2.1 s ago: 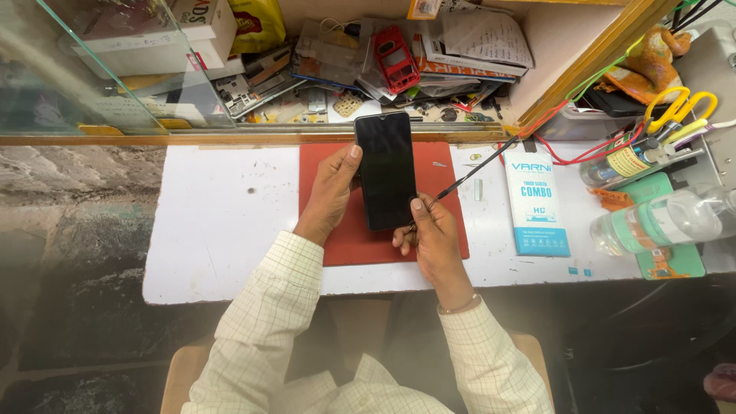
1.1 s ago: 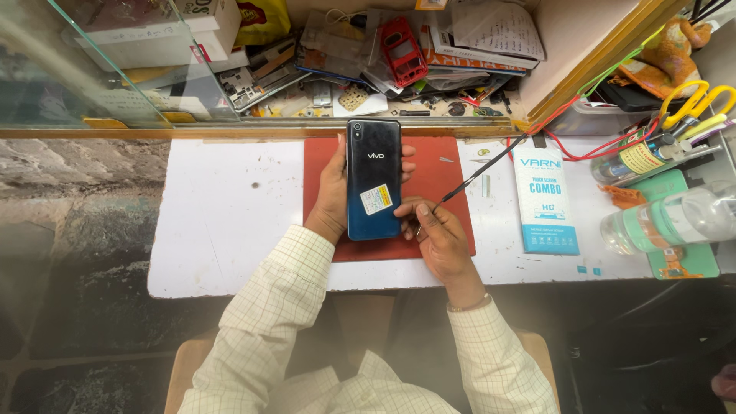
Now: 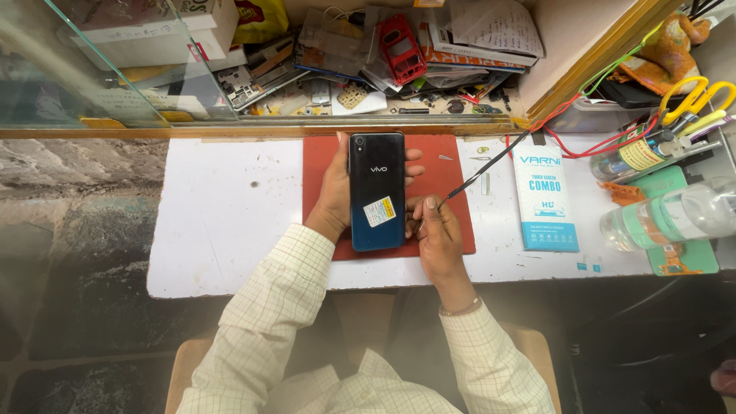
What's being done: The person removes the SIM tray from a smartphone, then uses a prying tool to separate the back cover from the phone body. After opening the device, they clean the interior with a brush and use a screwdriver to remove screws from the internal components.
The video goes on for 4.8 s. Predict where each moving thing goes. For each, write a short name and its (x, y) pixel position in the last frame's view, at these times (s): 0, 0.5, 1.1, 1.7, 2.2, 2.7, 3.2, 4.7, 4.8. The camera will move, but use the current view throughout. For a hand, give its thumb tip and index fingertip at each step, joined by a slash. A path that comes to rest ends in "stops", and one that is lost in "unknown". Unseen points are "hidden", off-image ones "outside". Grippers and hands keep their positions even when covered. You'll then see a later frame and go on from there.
blue-black Vivo smartphone: (377, 191) (377, 189) (396, 185) (394, 185) (397, 182) (395, 185) stops
black, red and green cord with ejector pin: (486, 167) (490, 166) (498, 164) (489, 165) (484, 138) (487, 151) stops
left hand: (337, 131)/(403, 138) (340, 127)/(403, 137) (374, 141)/(376, 132) (344, 128)/(397, 133) (363, 127)/(394, 126) (364, 125)/(397, 129) (333, 127)/(402, 123) stops
right hand: (434, 198)/(419, 217) (449, 200)/(431, 218) (431, 199)/(431, 181) (413, 200)/(417, 197) (434, 180)/(425, 168) stops

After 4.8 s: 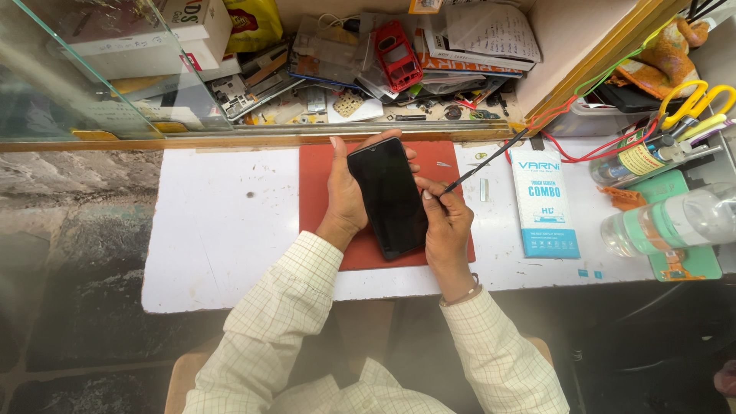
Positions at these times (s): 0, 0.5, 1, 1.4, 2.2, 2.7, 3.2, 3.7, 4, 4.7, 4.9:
blue-black Vivo smartphone: (389, 198) (397, 200) (392, 196) (390, 192) (390, 195) (391, 198) (382, 181) (380, 190) (382, 191) (373, 174) (385, 188)
black, red and green cord with ejector pin: (484, 162) (486, 156) (467, 140) (464, 121) (460, 117) (453, 119) (456, 123) (448, 116) (451, 117) (451, 120) (464, 117)
left hand: (328, 136)/(399, 131) (355, 139)/(375, 148) (359, 137)/(373, 151) (358, 140)/(374, 150) (361, 139)/(373, 152) (361, 144)/(375, 151) (367, 145)/(377, 152) (358, 145)/(369, 148) (361, 143)/(371, 150) (356, 142)/(367, 150) (351, 138)/(368, 134)
right hand: (424, 191)/(416, 180) (422, 199)/(425, 194) (402, 174)/(405, 163) (392, 155)/(395, 144) (387, 156)/(392, 149) (380, 158)/(383, 151) (379, 157)/(382, 154) (376, 161)/(378, 152) (383, 158)/(383, 148) (376, 157)/(374, 151) (397, 159)/(397, 152)

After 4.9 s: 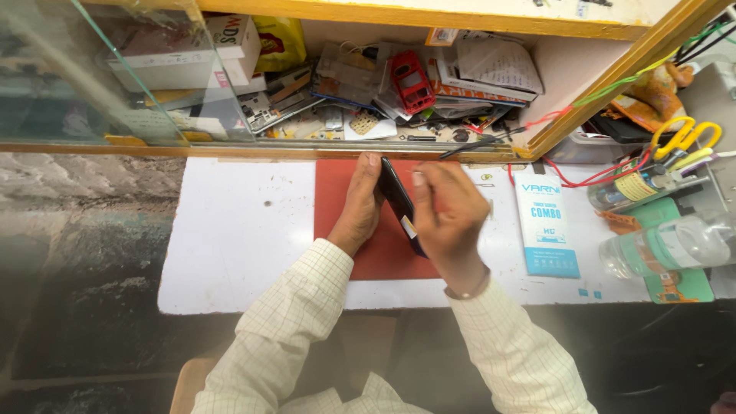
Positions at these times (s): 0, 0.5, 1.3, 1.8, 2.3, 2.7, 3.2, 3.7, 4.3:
blue-black Vivo smartphone: (400, 205) (401, 215) (388, 190) (387, 187) (404, 215) (397, 214) (407, 215) (409, 221) (416, 216)
black, red and green cord with ejector pin: (483, 141) (487, 166) (467, 145) (471, 144) (476, 144) (507, 139) (535, 159) (518, 169) (519, 190)
left hand: (372, 157)/(387, 154) (367, 156)/(381, 169) (372, 162)/(383, 169) (375, 161)/(383, 170) (389, 175)/(392, 171) (390, 190)/(387, 183) (385, 190)/(386, 180) (385, 198)/(387, 188) (389, 194)/(391, 186)
right hand: (420, 176)/(421, 170) (424, 194)/(420, 189) (402, 181)/(403, 172) (399, 180)/(399, 174) (405, 178)/(403, 169) (401, 177)/(400, 168) (535, 163)/(548, 153) (529, 156)/(535, 153) (484, 216)/(471, 210)

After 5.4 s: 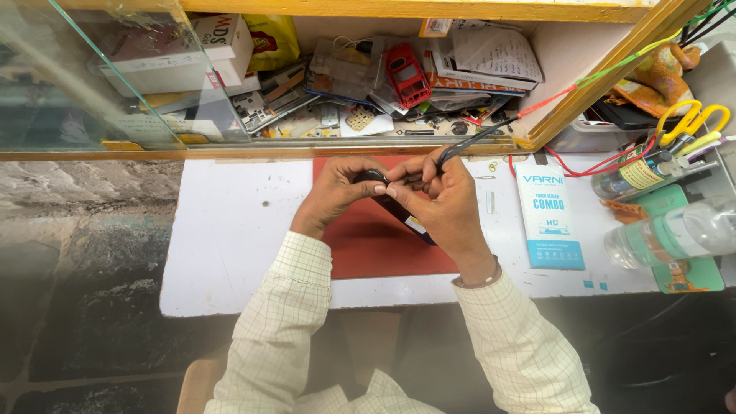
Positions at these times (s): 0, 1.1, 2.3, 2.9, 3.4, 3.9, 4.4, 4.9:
blue-black Vivo smartphone: (405, 213) (405, 209) (394, 203) (389, 200) (383, 198) (415, 213) (416, 216) (411, 207)
black, red and green cord with ejector pin: (477, 137) (485, 142) (478, 159) (470, 167) (454, 168) (575, 162) (556, 160) (556, 160)
left hand: (385, 189)/(387, 179) (383, 189)/(386, 180) (384, 192)/(387, 183) (383, 192)/(388, 179) (385, 191)/(390, 180) (385, 191)/(389, 181) (385, 195)/(388, 183) (373, 203)/(376, 187)
right hand: (396, 186)/(429, 178) (414, 172)/(415, 156) (397, 174)/(395, 170) (388, 178)/(389, 168) (390, 182)/(387, 170) (526, 182)/(525, 176) (514, 213)/(521, 203) (484, 284)/(492, 262)

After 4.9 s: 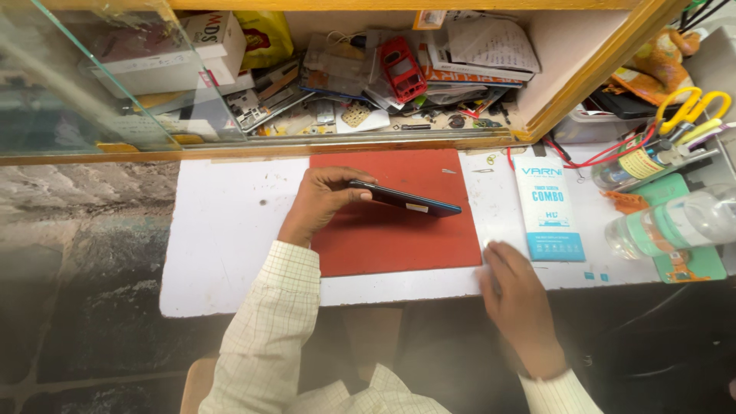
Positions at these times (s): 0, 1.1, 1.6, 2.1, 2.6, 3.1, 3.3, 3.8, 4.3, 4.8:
blue-black Vivo smartphone: (406, 200) (387, 201) (386, 199) (385, 200) (389, 201) (385, 198) (388, 197) (382, 196) (379, 196) (405, 201)
small thin metal blade: hidden (377, 192) (374, 191) (375, 191) (376, 188) (376, 186) (376, 181) (369, 186) (365, 189) (460, 197)
right hand: (481, 275)/(489, 253) (391, 196)/(389, 186) (388, 194)/(385, 187) (391, 191)/(384, 183) (390, 185)/(381, 182) (391, 184)/(380, 176) (390, 177)/(378, 174) (386, 190)/(381, 179) (384, 192)/(379, 188) (498, 182)/(500, 181)

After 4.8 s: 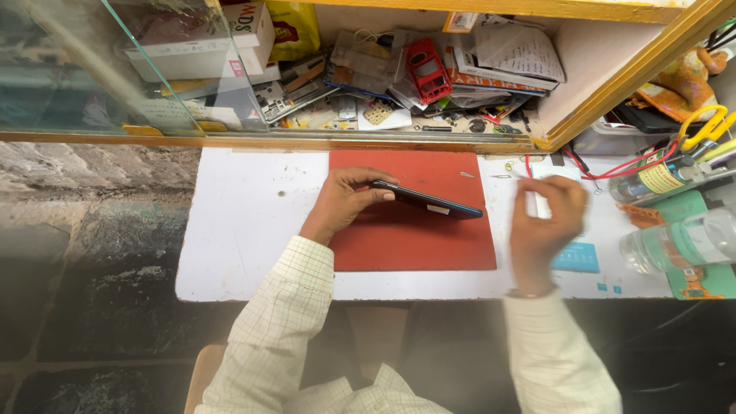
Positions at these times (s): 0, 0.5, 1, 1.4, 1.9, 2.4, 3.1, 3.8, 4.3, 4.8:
blue-black Vivo smartphone: (427, 201) (424, 205) (414, 214) (402, 203) (396, 192) (395, 194) stops
small thin metal blade: (488, 201) (556, 212) (567, 211) stops
left hand: (392, 197)/(394, 182) (386, 199)/(392, 184) (382, 208)/(390, 193) (376, 190)/(376, 157) (362, 168)/(368, 173) (360, 173)/(361, 177) (360, 168)/(343, 157) (352, 173)/(336, 157) (352, 174)/(339, 160) (352, 174)/(341, 161)
right hand: (521, 188)/(524, 187) (541, 211)/(553, 202) (424, 246)/(411, 198) (402, 243)/(412, 188) (373, 232)/(414, 183) (372, 231)/(407, 187) (373, 231)/(407, 188) (373, 229)/(393, 194) (373, 230)/(392, 193) (373, 231)/(398, 191)

